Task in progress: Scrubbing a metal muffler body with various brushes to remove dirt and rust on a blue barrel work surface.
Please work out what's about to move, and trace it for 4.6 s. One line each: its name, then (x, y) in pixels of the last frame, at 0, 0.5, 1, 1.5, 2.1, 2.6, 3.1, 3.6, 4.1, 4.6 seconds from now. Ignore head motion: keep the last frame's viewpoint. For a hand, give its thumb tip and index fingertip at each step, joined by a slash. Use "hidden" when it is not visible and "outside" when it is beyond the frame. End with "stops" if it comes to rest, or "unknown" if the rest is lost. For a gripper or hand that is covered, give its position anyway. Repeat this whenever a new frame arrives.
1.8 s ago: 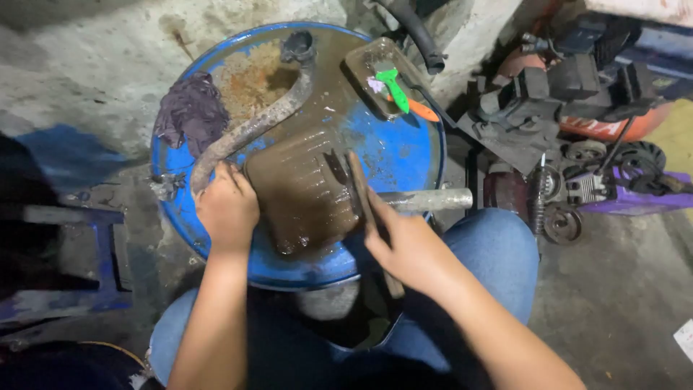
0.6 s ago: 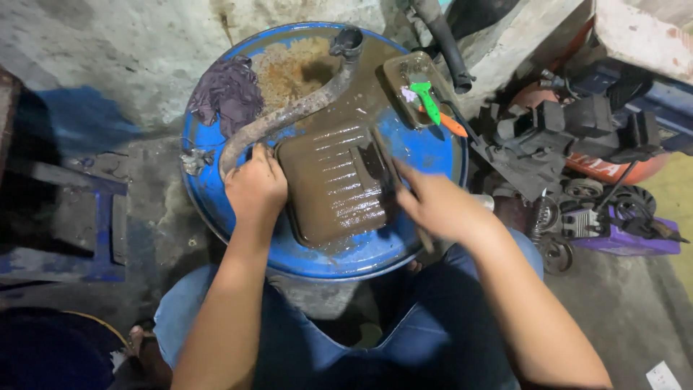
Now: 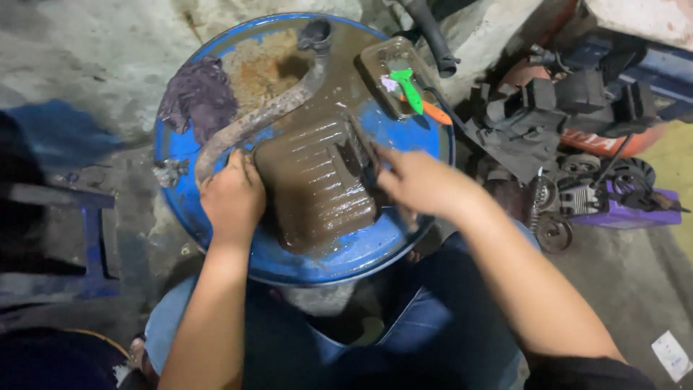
wooden-handled wire brush: (384, 173) (377, 174) (389, 198) (382, 185) (372, 156) (375, 159) (388, 174) (387, 159) (383, 156) (372, 145)
right hand: (372, 177)/(370, 161) (370, 185)/(367, 161) (387, 219)/(379, 186) (383, 196)/(376, 172) (376, 169)/(367, 135) (369, 163)/(362, 138) (382, 174)/(376, 159) (383, 158)/(373, 139) (381, 159)/(365, 136) (372, 152)/(357, 131)

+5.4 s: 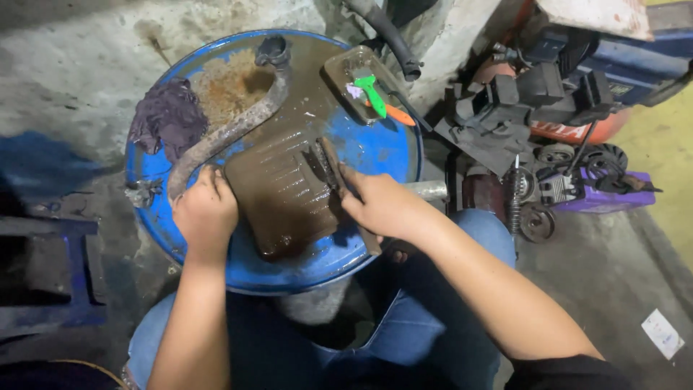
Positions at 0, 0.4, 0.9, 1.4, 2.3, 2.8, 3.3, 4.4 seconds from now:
wooden-handled wire brush: (349, 196) (347, 198) (363, 213) (348, 148) (331, 147) stops
right hand: (339, 202)/(337, 182) (340, 205)/(335, 174) (362, 225)/(354, 187) (341, 147)/(326, 140) (324, 150)/(318, 130) (325, 151)/(316, 129) (321, 145)/(312, 126) (322, 143)/(314, 125)

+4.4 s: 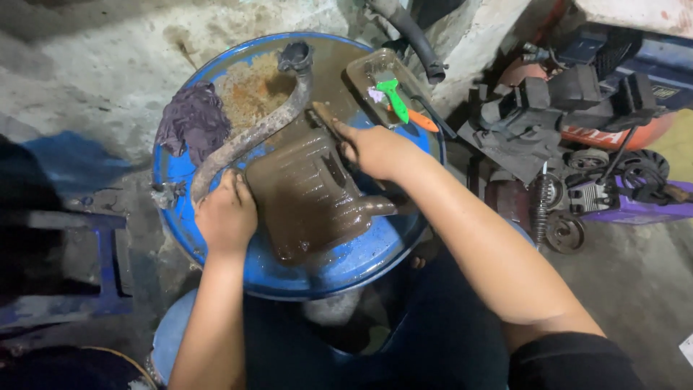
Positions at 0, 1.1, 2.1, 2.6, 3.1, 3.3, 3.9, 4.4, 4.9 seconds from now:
wooden-handled wire brush: (351, 147) (356, 152) (372, 135) stops
green-handled paintbrush: (392, 96) (392, 96) (393, 91) (400, 66) (406, 57) (397, 80) (387, 127) (391, 140) (386, 139)
right hand: (343, 148)/(336, 129) (346, 150)/(336, 131) (398, 106)/(414, 94) (404, 68)/(409, 62) (421, 50)/(404, 51) (406, 63)/(397, 71) (385, 106)/(382, 124) (396, 121)/(386, 128) (398, 115)/(385, 133)

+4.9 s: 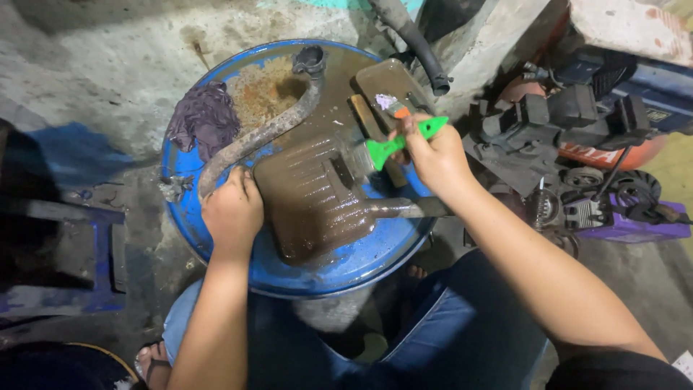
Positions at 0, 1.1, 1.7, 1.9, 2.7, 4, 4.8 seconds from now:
green-handled paintbrush: (392, 145) (395, 137) (388, 138) (380, 129) (369, 132) (348, 130) (379, 249)
right hand: (406, 122)/(392, 138) (403, 109)/(389, 124) (398, 106)/(387, 129) (385, 111)/(384, 124) (375, 112)/(379, 129) (358, 108)/(362, 129) (387, 270)/(394, 268)

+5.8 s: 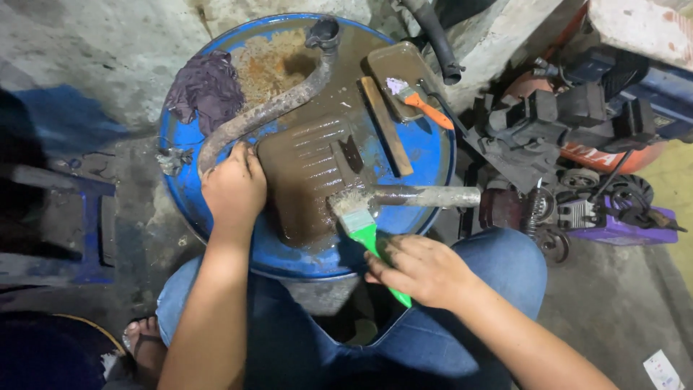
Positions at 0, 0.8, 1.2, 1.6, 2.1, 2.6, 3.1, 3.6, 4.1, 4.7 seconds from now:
green-handled paintbrush: (371, 246) (433, 231) (358, 259) (433, 223) (440, 237) (465, 232) (485, 233) (496, 223) (486, 227) (504, 233)
right hand: (368, 270)/(369, 263) (427, 254)/(429, 240) (353, 283)/(356, 268) (441, 238)/(431, 235) (456, 248)/(443, 254) (487, 234)/(468, 242) (509, 230)/(487, 240) (524, 220)/(498, 229) (506, 226)/(491, 236) (530, 236)/(508, 236)

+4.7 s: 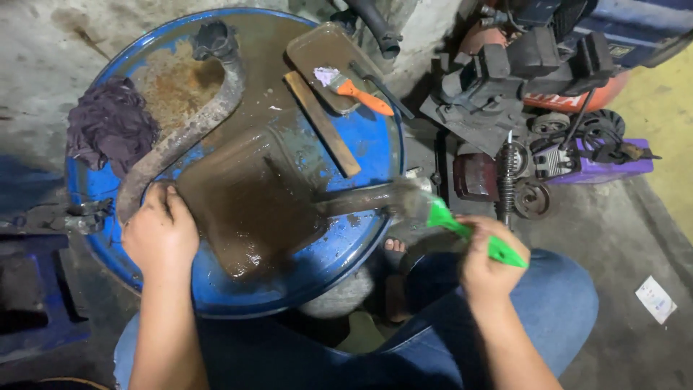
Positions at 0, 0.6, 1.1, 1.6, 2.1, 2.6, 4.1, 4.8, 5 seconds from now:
green-handled paintbrush: (455, 224) (461, 227) (451, 214) (452, 218) (456, 215) (455, 218) (308, 162) (274, 113) (298, 132)
right hand: (479, 225)/(461, 225) (486, 228)/(469, 229) (476, 211)/(470, 219) (485, 213)/(465, 223) (492, 212)/(469, 214) (492, 212)/(469, 219) (309, 149)/(304, 157) (265, 102)/(281, 114) (288, 119)/(310, 140)

